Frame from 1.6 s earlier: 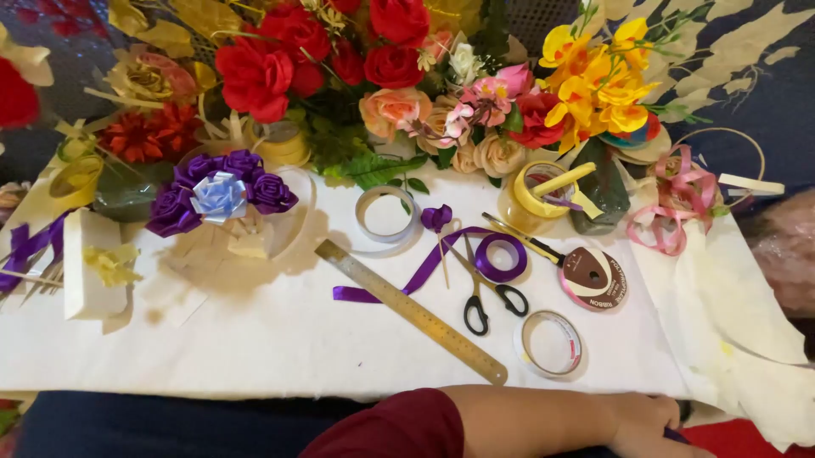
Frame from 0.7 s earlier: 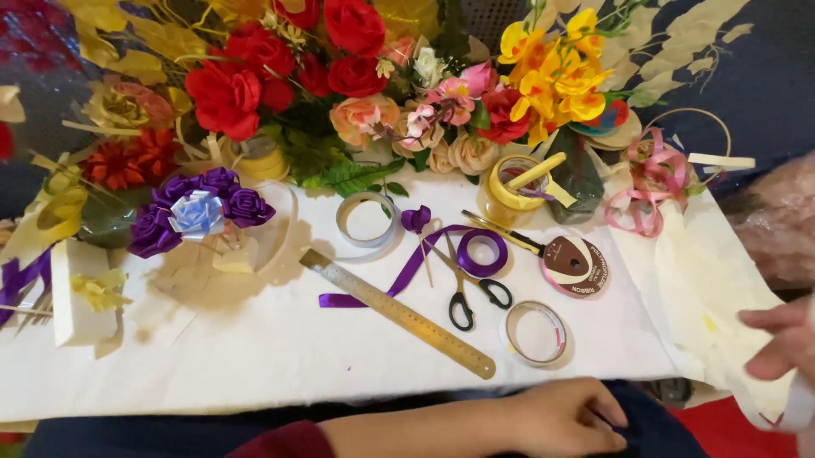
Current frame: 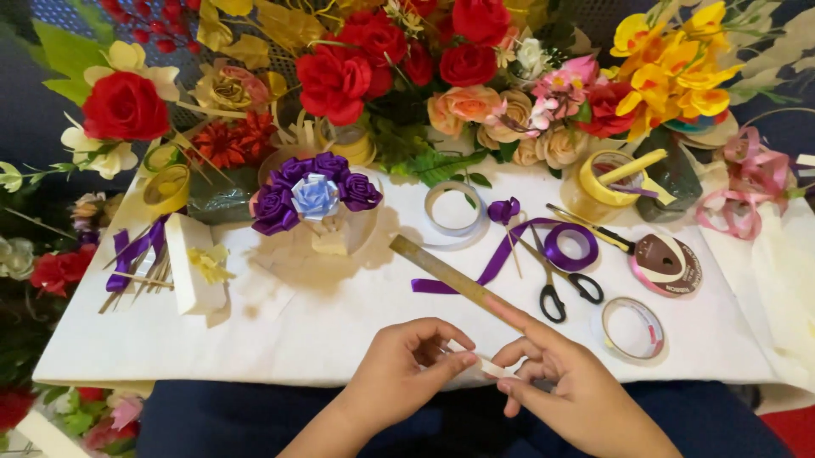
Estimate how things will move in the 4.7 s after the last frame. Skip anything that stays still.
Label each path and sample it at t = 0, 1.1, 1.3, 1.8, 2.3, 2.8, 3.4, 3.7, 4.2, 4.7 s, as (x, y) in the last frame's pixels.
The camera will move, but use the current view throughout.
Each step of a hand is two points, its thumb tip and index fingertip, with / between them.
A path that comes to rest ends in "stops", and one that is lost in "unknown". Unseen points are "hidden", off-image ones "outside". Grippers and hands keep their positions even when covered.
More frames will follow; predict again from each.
metal ruler: (474, 291) (475, 292) (480, 293) (482, 274) (480, 280) stops
white paper strip: (486, 366) (471, 304) (469, 303) (469, 311) (450, 287) (419, 293) (472, 295) (465, 275) (459, 278) (461, 270)
purple satin ribbon with roll: (499, 257) (496, 258) (497, 255) (482, 253) (475, 263) (443, 280) stops
left hand: (474, 361)/(471, 348) (414, 303)/(430, 282) (414, 307)/(432, 287) (417, 329)/(435, 302) (381, 324)/(387, 278) (342, 323)/(354, 301) (404, 291)/(409, 250) (409, 230)/(416, 231) (408, 231)/(403, 236) (407, 224)/(401, 228)
right hand: (500, 383)/(490, 299) (501, 323)/(507, 308) (498, 319)/(509, 308) (488, 324)/(501, 313) (491, 306)/(488, 295) (494, 284)/(484, 269) (556, 347)/(548, 343) (525, 334)/(519, 322) (531, 333)/(547, 337) (521, 324)/(539, 316)

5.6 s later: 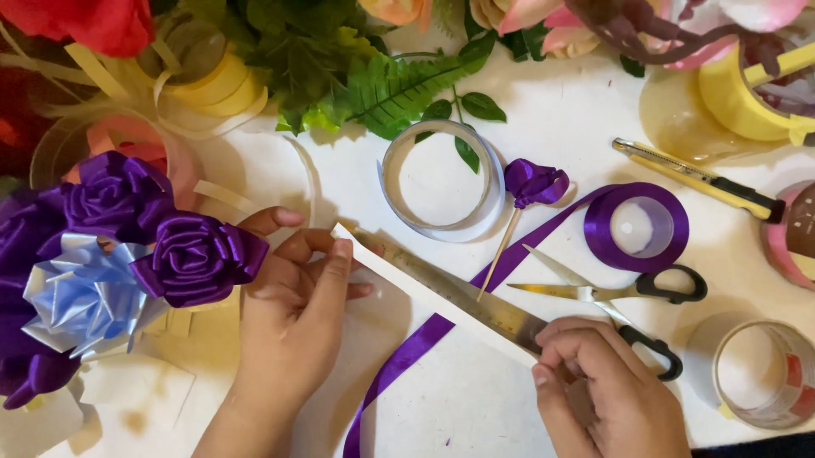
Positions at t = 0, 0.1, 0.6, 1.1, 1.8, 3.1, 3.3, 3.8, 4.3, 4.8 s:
metal ruler: (481, 305) (482, 305) (483, 302) (482, 303) (483, 301) (479, 299) (481, 299) (509, 353) stops
white paper strip: (436, 303) (437, 303) (441, 304) (440, 315) (438, 299) (435, 297) (436, 297) (516, 412) outside outside
purple and blue ribbon rose bouquet in foam block: (96, 286) (96, 286) (50, 276) (74, 391) stops
left hand: (343, 248)/(317, 235) (343, 255)/(348, 265) (343, 258)/(290, 253) (350, 272)/(297, 252) (339, 257)/(291, 249) (347, 259)/(296, 242) (346, 262)/(294, 243) (427, 423)/(365, 363) (790, 389)/(752, 299) (717, 325)/(690, 252)
right hand: (542, 369)/(542, 369) (545, 369)/(546, 375) (558, 370)/(590, 338) (559, 373)/(607, 361) (555, 361)/(611, 356) (552, 365)/(627, 353) (554, 368)/(623, 356) (623, 440)/(595, 437) (802, 391)/(806, 415) (804, 400)/outside

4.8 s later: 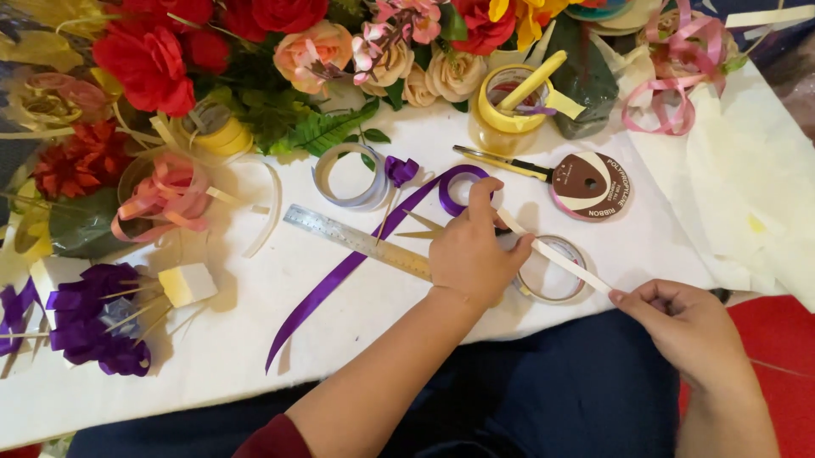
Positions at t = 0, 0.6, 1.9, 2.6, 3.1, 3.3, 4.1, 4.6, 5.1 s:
metal ruler: (388, 253) (388, 253) (371, 258) (364, 280) (227, 390) (156, 386) (298, 314) (289, 281) (296, 281)
purple satin ribbon with roll: (350, 265) (350, 265) (342, 270) (321, 285) (301, 273) (328, 261) (334, 253) (323, 244) (323, 241)
left hand: (529, 239)/(496, 192) (430, 269)/(374, 212) (274, 334)/(273, 295) (296, 328)/(274, 301) (234, 352)/(258, 340) (178, 348)/(169, 319) (338, 315)/(354, 324) (323, 287)/(343, 317) (327, 289)/(349, 320)
right hand: (612, 294)/(628, 318) (602, 296)/(671, 264) (418, 281)/(419, 260) (405, 303)/(405, 274) (316, 375)/(313, 364) (295, 327)/(295, 292) (360, 293)/(363, 285) (356, 296)/(357, 288) (350, 290)/(353, 292)

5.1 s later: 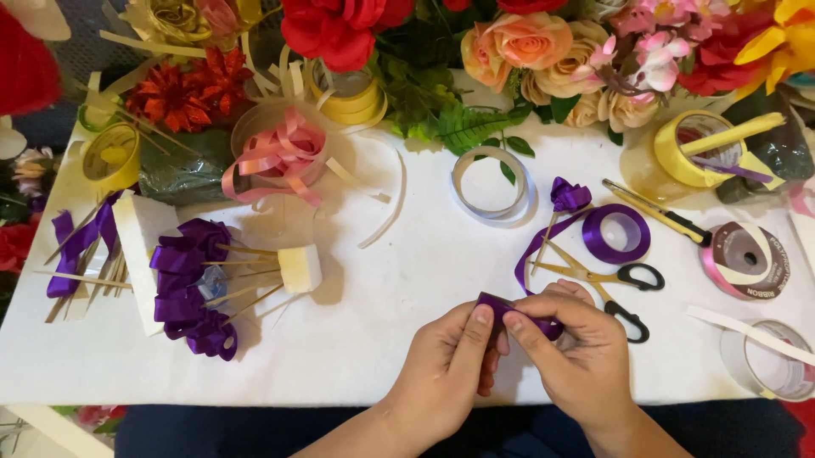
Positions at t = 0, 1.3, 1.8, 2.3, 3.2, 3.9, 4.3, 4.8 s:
metal ruler: (494, 305) (470, 297) (472, 299) (479, 297) (506, 317) (506, 319) (507, 318) (490, 328)
purple satin ribbon with roll: (525, 263) (517, 255) (532, 256) (535, 254) (517, 263) (505, 267) (504, 269) (513, 259)
left hand: (486, 311)/(501, 350) (469, 305)/(482, 338) (472, 308)/(485, 342) (476, 307)/(490, 341) (503, 328)/(509, 361) stops
right hand: (510, 317)/(511, 320) (784, 272)/(778, 258) (804, 420)/(783, 389) (763, 388)/(772, 381) (531, 299)/(528, 294) (521, 304)/(519, 288) (525, 304)/(522, 293) (505, 310)/(494, 313)

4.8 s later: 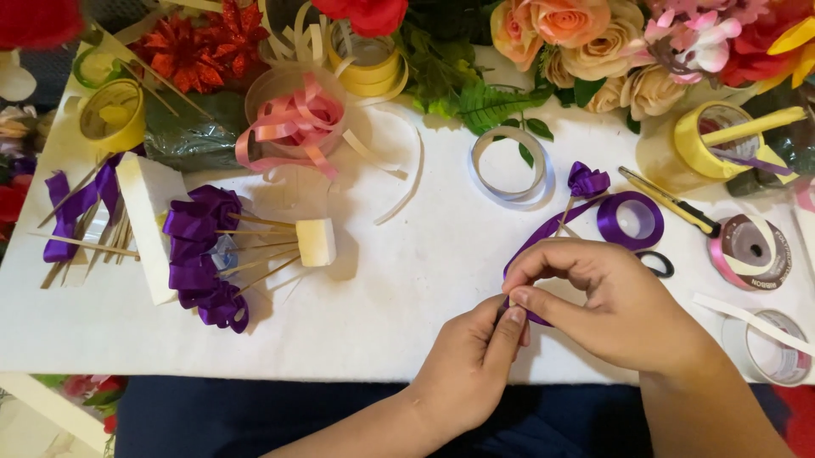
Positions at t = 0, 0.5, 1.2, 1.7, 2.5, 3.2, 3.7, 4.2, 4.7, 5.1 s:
metal ruler: (502, 308) (503, 307) (502, 309) (502, 307) (479, 315) (483, 346) (482, 355) (475, 352) (471, 354) (466, 356)
purple satin ribbon with roll: (535, 238) (541, 233) (530, 241) (527, 243) (544, 242) (550, 241) (554, 242) (560, 245) (566, 239) (511, 282)
left hand: (519, 311)/(521, 345) (517, 311)/(522, 343) (519, 311)/(524, 344) (517, 310)/(521, 343) (507, 320)/(490, 303) (490, 291)/(485, 280) (485, 293)/(470, 277) (483, 314)/(462, 283) (468, 279)/(470, 271) (458, 278)/(447, 275)
right hand: (519, 290)/(508, 293) (517, 288)/(508, 287) (514, 292)/(520, 303) (514, 291)/(514, 302) (530, 300)/(535, 311) (526, 287)/(531, 295) (508, 295)/(513, 300) (510, 299)/(519, 300) (507, 279)/(516, 288) (515, 283)/(520, 288)

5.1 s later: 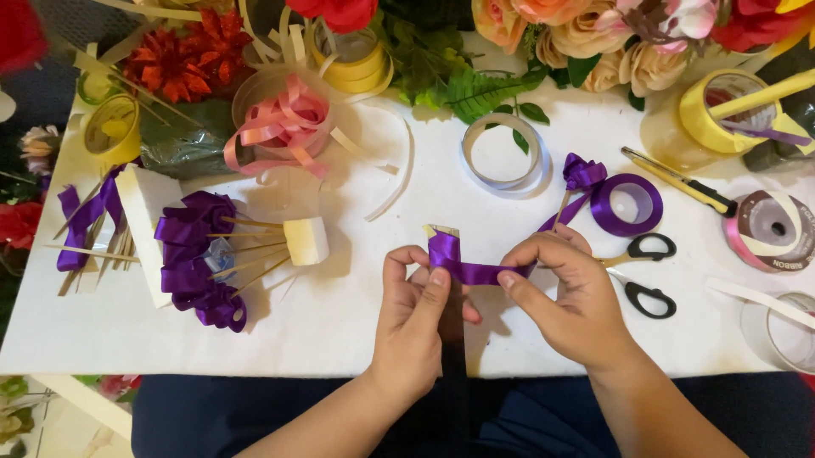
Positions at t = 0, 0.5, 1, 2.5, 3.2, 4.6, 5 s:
metal ruler: (452, 350) (428, 320) (449, 298) (455, 311) (466, 321) (467, 318) (467, 314)
purple satin ribbon with roll: (497, 274) (490, 222) (478, 195) (487, 214) (499, 226) (493, 214) (495, 221)
left hand: (441, 271)/(432, 268) (410, 239)/(411, 233) (381, 219)/(390, 205) (402, 230)/(406, 204) (406, 242)/(414, 210) (406, 241)/(415, 211) (414, 256)/(427, 217)
right hand: (500, 274)/(506, 279) (435, 349)/(457, 342) (451, 327)/(453, 330) (476, 319)/(462, 325) (465, 348)/(475, 322) (480, 317)/(464, 303) (468, 342)/(464, 287)

